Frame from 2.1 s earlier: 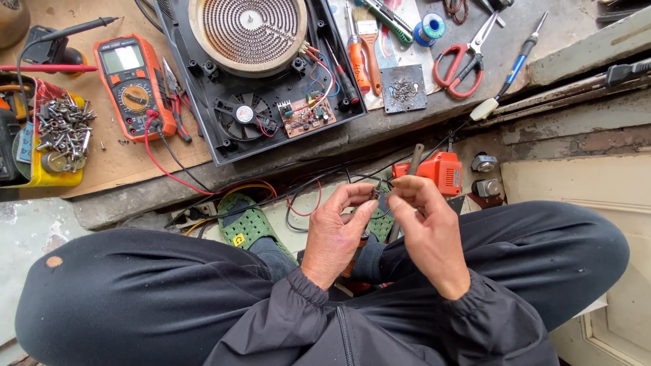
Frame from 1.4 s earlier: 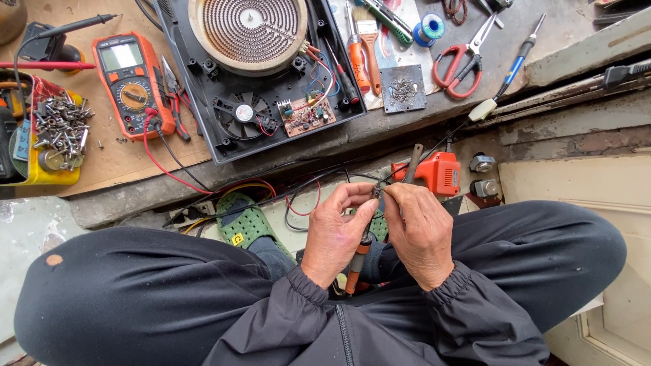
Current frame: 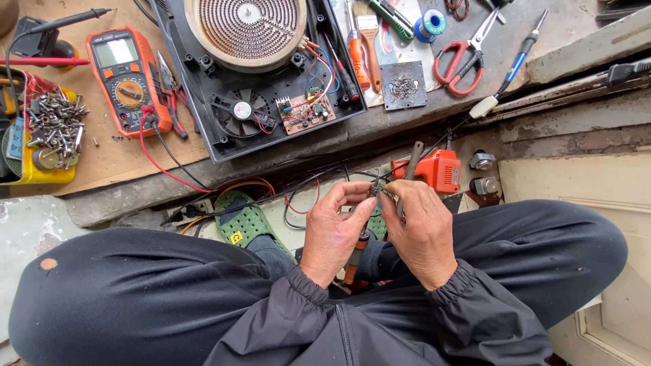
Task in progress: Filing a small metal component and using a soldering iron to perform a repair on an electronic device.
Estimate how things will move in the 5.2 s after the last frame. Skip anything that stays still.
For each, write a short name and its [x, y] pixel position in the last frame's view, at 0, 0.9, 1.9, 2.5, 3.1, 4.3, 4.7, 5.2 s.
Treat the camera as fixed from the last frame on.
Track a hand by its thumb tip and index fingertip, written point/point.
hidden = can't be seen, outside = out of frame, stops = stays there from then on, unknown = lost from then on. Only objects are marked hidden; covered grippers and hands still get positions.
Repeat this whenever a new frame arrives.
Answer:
left hand: [374, 201]/[368, 185] [378, 208]/[375, 190] [378, 210]/[378, 190] [375, 209]/[376, 192] [379, 211]/[381, 196] [380, 212]/[382, 196] [381, 209]/[379, 191] [383, 208]/[378, 188]
right hand: [383, 192]/[385, 183] [387, 195]/[384, 208] [388, 197]/[383, 198] [389, 197]/[385, 200] [391, 199]/[388, 204] [394, 196]/[391, 202] [388, 200]/[387, 196] [387, 200]/[386, 189]

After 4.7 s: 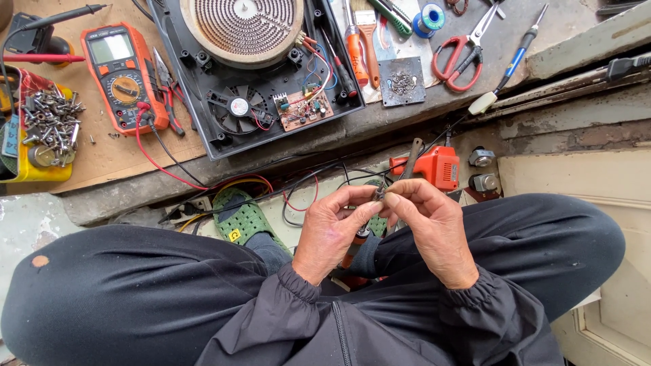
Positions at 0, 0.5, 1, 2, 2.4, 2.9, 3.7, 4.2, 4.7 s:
orange-handled soldering iron: [362, 234] [360, 235] [361, 234] [362, 232] [371, 218] [373, 218] [369, 220] [367, 221] [365, 223]
left hand: [380, 206]/[378, 189] [382, 206]/[377, 186] [382, 209]/[379, 188] [377, 210]/[378, 192] [379, 215]/[381, 198] [378, 211]/[377, 195] [378, 212]/[375, 194] [374, 206]/[369, 190] [370, 203]/[361, 183]
right hand: [387, 197]/[386, 193] [386, 198]/[385, 186] [389, 196]/[388, 195] [390, 201]/[385, 197] [394, 207]/[390, 215] [386, 209]/[390, 193] [391, 203]/[386, 205] [385, 199]/[380, 204] [372, 222]/[369, 197]

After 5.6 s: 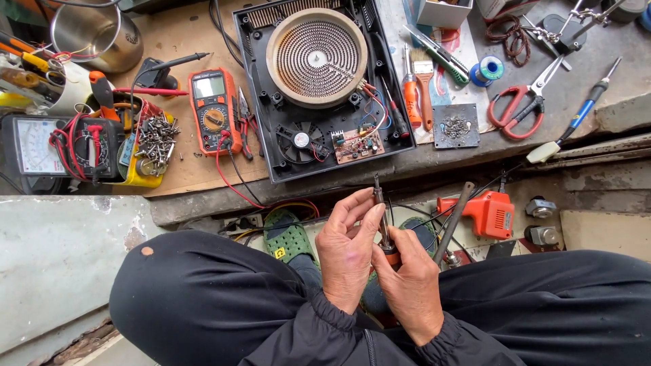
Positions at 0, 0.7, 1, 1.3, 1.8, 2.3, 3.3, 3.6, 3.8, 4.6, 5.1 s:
left hand: [381, 213]/[372, 194] [362, 207]/[362, 203] [362, 209]/[363, 202] [364, 210]/[363, 199] [371, 218]/[370, 210] [372, 223]/[375, 217] [371, 220]/[371, 206] [364, 216]/[365, 208] [364, 217]/[362, 208] [359, 217]/[355, 216] [357, 216]/[356, 216]
right hand: [374, 251]/[382, 227] [365, 253]/[374, 231] [369, 252]/[359, 246] [374, 251]/[362, 250] [380, 252]/[374, 235] [386, 251]/[379, 232] [385, 245]/[390, 220] [385, 242]/[390, 220] [385, 243]/[390, 222] [375, 239]/[374, 222] [378, 241]/[379, 225]

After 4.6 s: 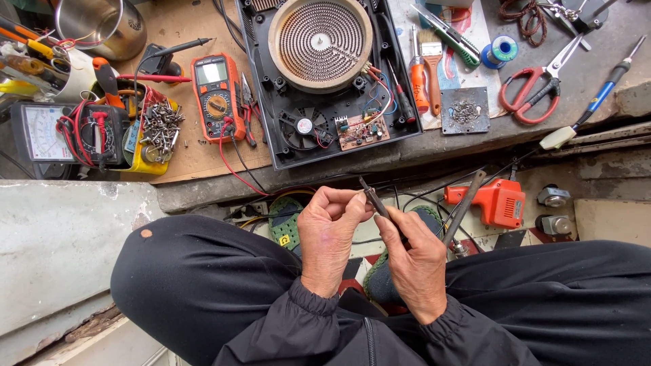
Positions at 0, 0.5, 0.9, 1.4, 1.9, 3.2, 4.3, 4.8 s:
orange-handled soldering iron: [399, 233] [397, 232] [397, 233] [396, 233] [397, 235] [404, 252] [415, 252] [390, 232]
left hand: [361, 201]/[358, 201] [359, 200]/[358, 200] [359, 203]/[357, 203] [359, 204]/[358, 199] [358, 207]/[356, 201] [370, 209]/[370, 203] [389, 208]/[404, 186] [388, 201]/[390, 180]
right hand: [378, 224]/[377, 206] [381, 225]/[381, 209] [381, 226]/[381, 211] [382, 230]/[380, 214] [382, 233]/[378, 220] [401, 225]/[380, 238] [414, 215]/[399, 236] [426, 195]/[411, 191]

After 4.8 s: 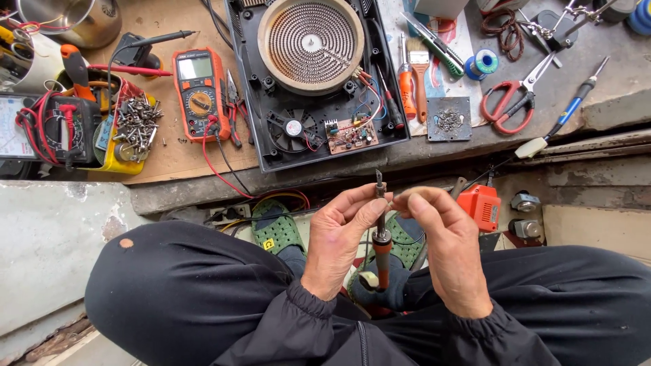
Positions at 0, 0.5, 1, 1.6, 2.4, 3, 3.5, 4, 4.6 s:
orange-handled soldering iron: [381, 240] [383, 243] [387, 249] [375, 235] [380, 237] [378, 236] [369, 233] [351, 240] [348, 245]
left hand: [380, 209]/[381, 188] [385, 211]/[376, 182] [383, 211]/[374, 184] [343, 195]/[348, 179] [345, 196]/[350, 184] [345, 197]/[350, 180] [340, 195]/[344, 181] stops
right hand: [418, 203]/[402, 199] [384, 199]/[386, 186] [382, 201]/[383, 187] [381, 220]/[359, 228] [384, 222]/[363, 229] [381, 226]/[362, 227] [363, 233]/[353, 220] [341, 247]/[347, 229] [341, 238]/[334, 243]

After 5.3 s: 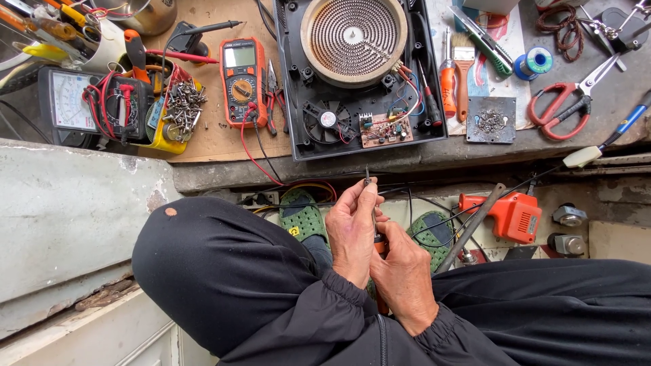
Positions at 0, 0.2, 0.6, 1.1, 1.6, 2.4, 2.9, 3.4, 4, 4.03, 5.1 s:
orange-handled soldering iron: [378, 239] [379, 239] [394, 239] [407, 242] [409, 244] [401, 240] stops
right hand: [365, 247]/[375, 230] [365, 247]/[371, 231] [399, 223]/[376, 225] [408, 226]/[389, 238] [404, 231]/[390, 240] [396, 233]/[384, 240] [396, 236]/[386, 237] [388, 236]/[391, 237] stops

